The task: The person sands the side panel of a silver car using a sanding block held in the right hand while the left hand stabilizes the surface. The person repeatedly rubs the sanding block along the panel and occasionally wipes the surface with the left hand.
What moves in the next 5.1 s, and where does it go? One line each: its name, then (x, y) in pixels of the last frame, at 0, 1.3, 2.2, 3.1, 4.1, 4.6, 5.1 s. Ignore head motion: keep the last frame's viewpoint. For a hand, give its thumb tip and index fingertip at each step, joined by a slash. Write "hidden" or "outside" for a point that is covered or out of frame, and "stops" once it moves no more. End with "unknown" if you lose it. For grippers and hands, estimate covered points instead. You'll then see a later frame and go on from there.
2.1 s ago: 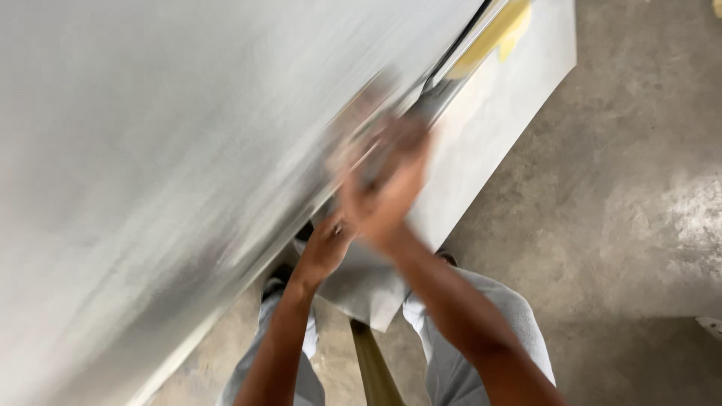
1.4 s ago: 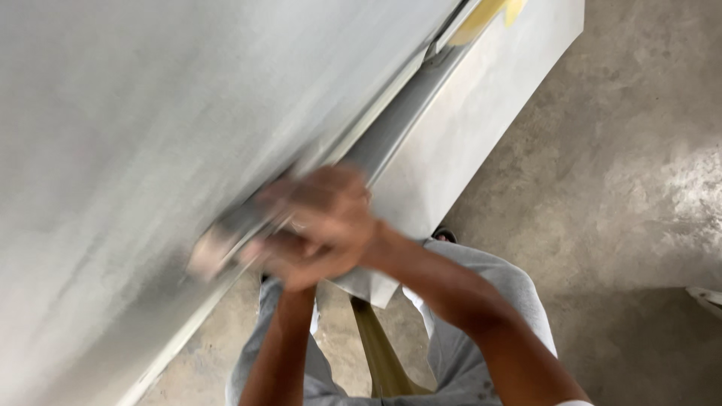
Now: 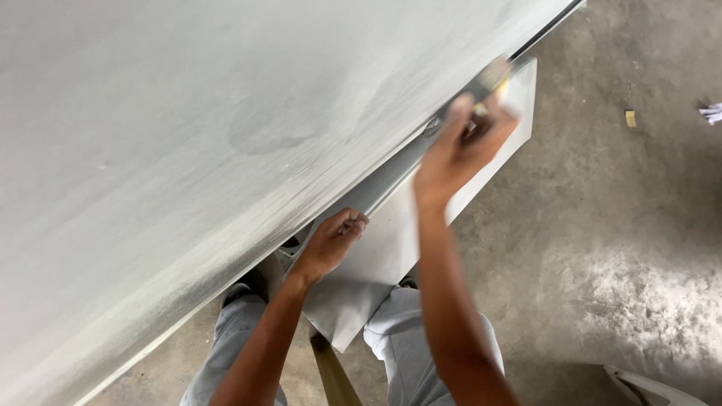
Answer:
dark sanding block with sandpaper: (479, 90) (300, 234) (445, 114) (394, 159) (223, 278) (268, 247) (396, 154)
left hand: (364, 224)/(367, 225) (360, 231)/(366, 229) (361, 235)/(363, 232) (345, 239)/(346, 236) (351, 237)/(350, 236) (347, 233)/(350, 231) (350, 226)/(351, 219)
right hand: (463, 100)/(480, 99) (356, 222)/(363, 220) (419, 144)/(437, 143) (384, 181)/(407, 169) (307, 229)/(330, 208) (321, 224)/(343, 215) (409, 157)/(421, 151)

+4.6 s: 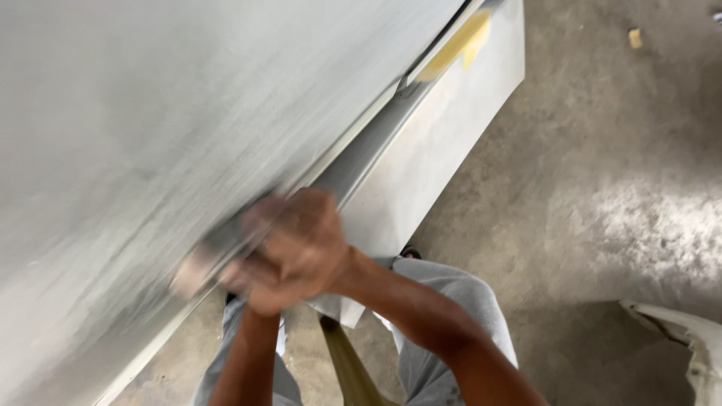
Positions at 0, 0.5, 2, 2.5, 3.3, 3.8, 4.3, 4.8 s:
dark sanding block with sandpaper: (222, 248) (357, 120) (451, 20) outside (357, 118) (324, 168) (457, 17) (471, 5)
left hand: (327, 213)/(330, 210) (327, 205)/(327, 197) (328, 201)/(330, 198) (321, 208)/(324, 205) (333, 206)/(333, 195) (330, 197)/(325, 196) (327, 203)/(328, 198) (320, 214)/(321, 209)
right hand: (282, 212)/(300, 201) (373, 121)/(384, 112) (427, 49)/(451, 31) (452, 13)/(474, 3) (349, 131)/(373, 116) (320, 177)/(335, 143) (443, 16)/outside (457, 0)/outside

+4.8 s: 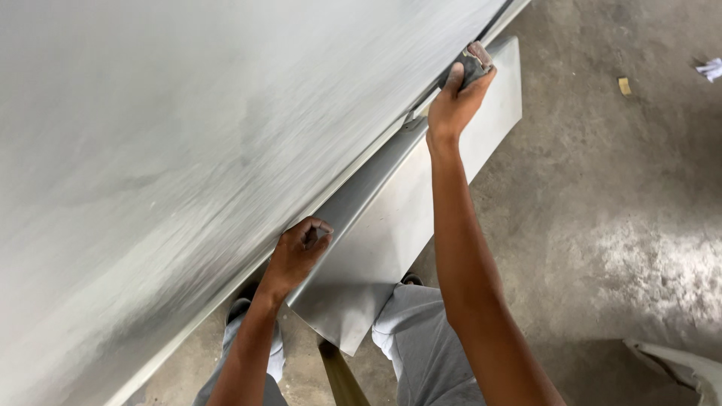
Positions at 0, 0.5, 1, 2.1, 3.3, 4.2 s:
dark sanding block with sandpaper: (469, 65) (456, 77) (430, 107) (467, 60) (428, 94) (404, 128)
left hand: (330, 239)/(331, 234) (342, 244)/(342, 241) (339, 254)/(342, 249) (346, 249)/(347, 244) stops
right hand: (457, 62)/(470, 53) (443, 73)/(455, 64) (421, 105)/(431, 98) (450, 64)/(468, 49) (413, 98)/(442, 74) (398, 118)/(434, 100)

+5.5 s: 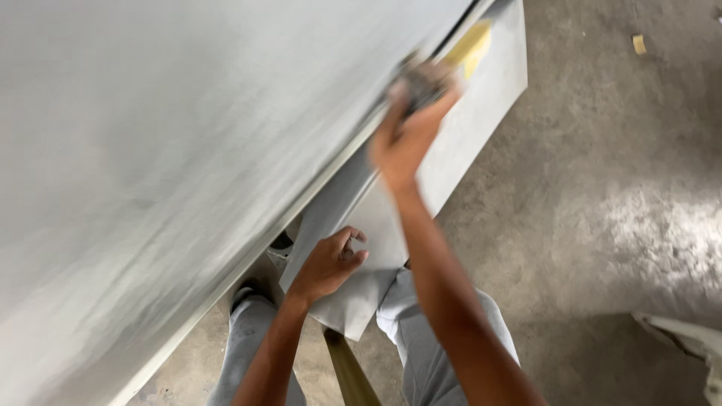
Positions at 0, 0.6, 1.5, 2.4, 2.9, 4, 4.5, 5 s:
dark sanding block with sandpaper: (420, 86) (459, 36) (316, 194) (459, 13) outside (449, 18) outside outside
left hand: (364, 255)/(361, 245) (365, 251)/(362, 239) (364, 245)/(359, 234) (354, 236)/(352, 225) (348, 232)/(347, 222) (356, 235)/(353, 227) (354, 233)/(351, 226) (341, 224)/(343, 220)
right hand: (402, 87)/(428, 68) (448, 34)/(473, 18) (333, 173)/(353, 155) (423, 21)/outside outside (416, 22)/outside outside outside

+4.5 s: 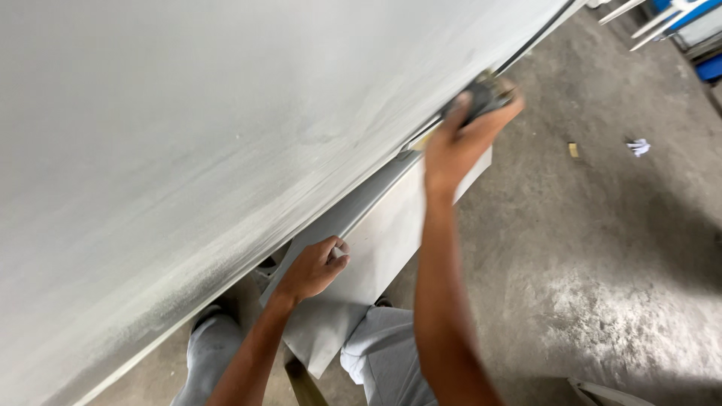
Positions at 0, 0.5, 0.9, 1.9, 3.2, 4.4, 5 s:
dark sanding block with sandpaper: (481, 97) (490, 86) (429, 144) (390, 175) (461, 107) (325, 179) (300, 186)
left hand: (351, 259)/(347, 254) (341, 249)/(341, 248) (338, 257)/(337, 253) (337, 262)/(336, 255) (330, 242)/(329, 242) (303, 256)/(299, 257) (301, 262)/(300, 259)
right hand: (460, 97)/(496, 88) (478, 76)/(521, 60) (406, 159)/(443, 138) (383, 173)/(409, 155) (443, 111)/(481, 96) (325, 179)/(340, 159) (305, 181)/(303, 158)

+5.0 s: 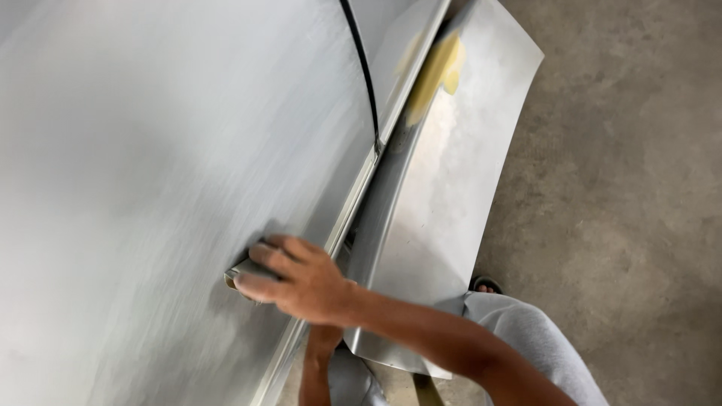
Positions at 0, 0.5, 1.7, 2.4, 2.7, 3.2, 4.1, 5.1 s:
dark sanding block with sandpaper: (253, 268) (259, 239) (327, 91) outside (311, 146) (292, 215) (351, 95) (393, 249)
left hand: (350, 293)/(353, 288) (351, 289)/(352, 292) (353, 300)/(356, 293) (356, 287)/(359, 282) (369, 285)/(371, 277) (367, 276)/(369, 268) (351, 276)/(353, 268) (314, 305)/(315, 282)
right hand: (263, 256)/(235, 250) (265, 224)/(250, 215) (326, 105)/(320, 84) outside (316, 149)/(311, 127) (290, 221)/(291, 205) (333, 106)/(352, 74) (387, 251)/(386, 234)

